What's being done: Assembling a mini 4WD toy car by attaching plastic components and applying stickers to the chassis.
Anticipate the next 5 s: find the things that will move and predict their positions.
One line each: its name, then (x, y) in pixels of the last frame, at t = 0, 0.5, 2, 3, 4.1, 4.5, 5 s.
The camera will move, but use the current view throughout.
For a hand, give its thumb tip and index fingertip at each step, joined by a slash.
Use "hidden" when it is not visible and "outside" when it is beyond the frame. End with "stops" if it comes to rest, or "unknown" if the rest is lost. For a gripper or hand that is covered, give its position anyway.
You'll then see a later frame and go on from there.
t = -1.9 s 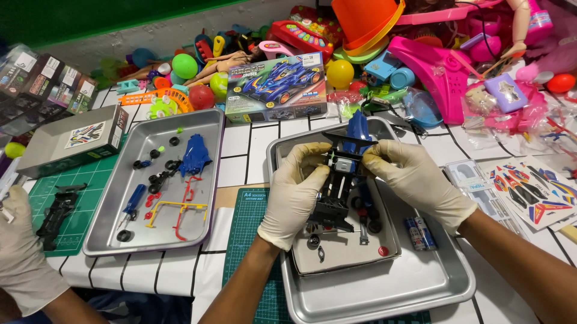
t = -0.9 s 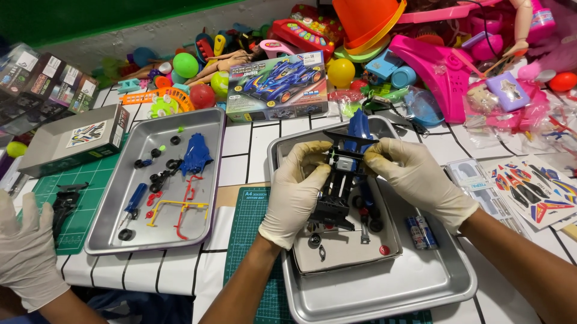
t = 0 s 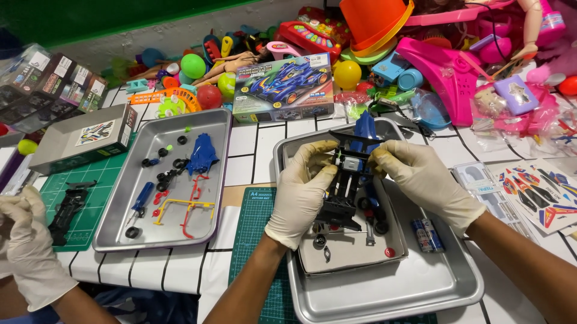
black toy car chassis: (345, 181) (346, 181) (308, 160) (273, 145) (294, 151) (318, 166) (312, 166)
black wheel hub: hidden hidden hidden (313, 190) (336, 154) (346, 139) (331, 145)
left hand: (339, 162)/(332, 139) (339, 163)/(333, 140) (287, 140)/(274, 133) (261, 137)/(244, 126) (280, 147)/(268, 127) (309, 160)/(300, 141) (316, 158)/(310, 131)
right hand: (375, 154)/(368, 162) (367, 165)/(366, 161) (361, 173)/(359, 166) (324, 200)/(316, 184) (341, 172)/(336, 160) (352, 168)/(345, 152) (348, 173)/(333, 163)

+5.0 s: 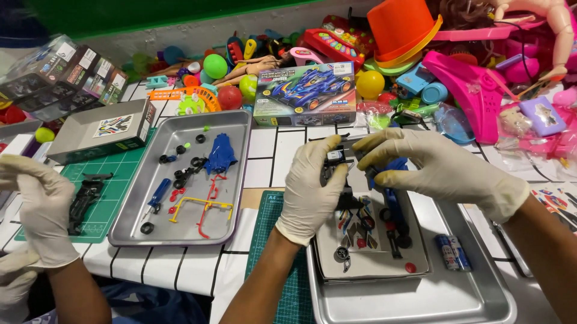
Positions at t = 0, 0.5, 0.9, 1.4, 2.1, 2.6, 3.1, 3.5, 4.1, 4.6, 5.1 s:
black wheel hub: (359, 154) (350, 162) (353, 156) (347, 157) (355, 162) (355, 163) (358, 167) (357, 163) (354, 164) stops
black rubber tire: (372, 173) (374, 160) (362, 156) (354, 158) (357, 162) (356, 163) (359, 167) (358, 163) (355, 164) stops
left hand: (342, 165)/(337, 138) (353, 169)/(346, 146) (349, 164)/(358, 151) (351, 166)/(356, 143) (359, 174)/(362, 147) (355, 176)/(353, 151) (356, 177)/(358, 157) (358, 174)/(354, 150) (350, 173)/(351, 156) stops
right hand: (376, 183)/(360, 172) (380, 166)/(360, 155) (362, 168)/(359, 142) (359, 164)/(351, 145) (365, 163)/(356, 145) (360, 169)/(352, 148) (363, 170)/(355, 155) (363, 168)/(357, 151) (362, 168)/(357, 151) (358, 170)/(355, 156) (358, 170)/(355, 155)

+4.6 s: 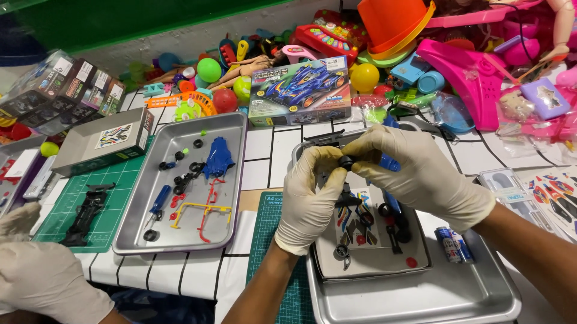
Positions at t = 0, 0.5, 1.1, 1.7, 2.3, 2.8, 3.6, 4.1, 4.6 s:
right hand: (352, 167)/(347, 153) (352, 166)/(348, 152) (343, 168)/(332, 150) (351, 163)/(344, 150) (352, 161)/(342, 153) (349, 161)/(341, 151) (349, 161)/(343, 152) (355, 160)/(347, 155) (352, 169)/(344, 158)

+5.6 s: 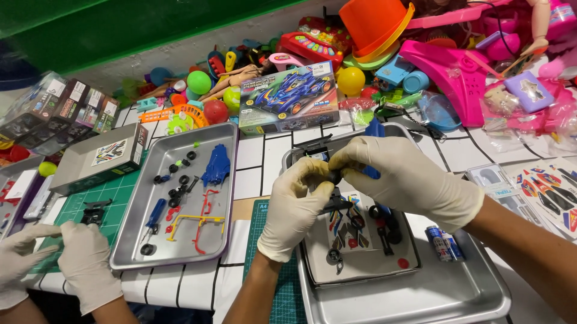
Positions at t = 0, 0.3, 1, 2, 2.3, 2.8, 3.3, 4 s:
left hand: (333, 182)/(333, 172) (327, 181)/(331, 172) (329, 188)/(337, 177) (330, 185)/(339, 176) (329, 183)/(340, 173) (329, 183)/(340, 172) (330, 182)/(339, 171) (331, 190)/(342, 180)

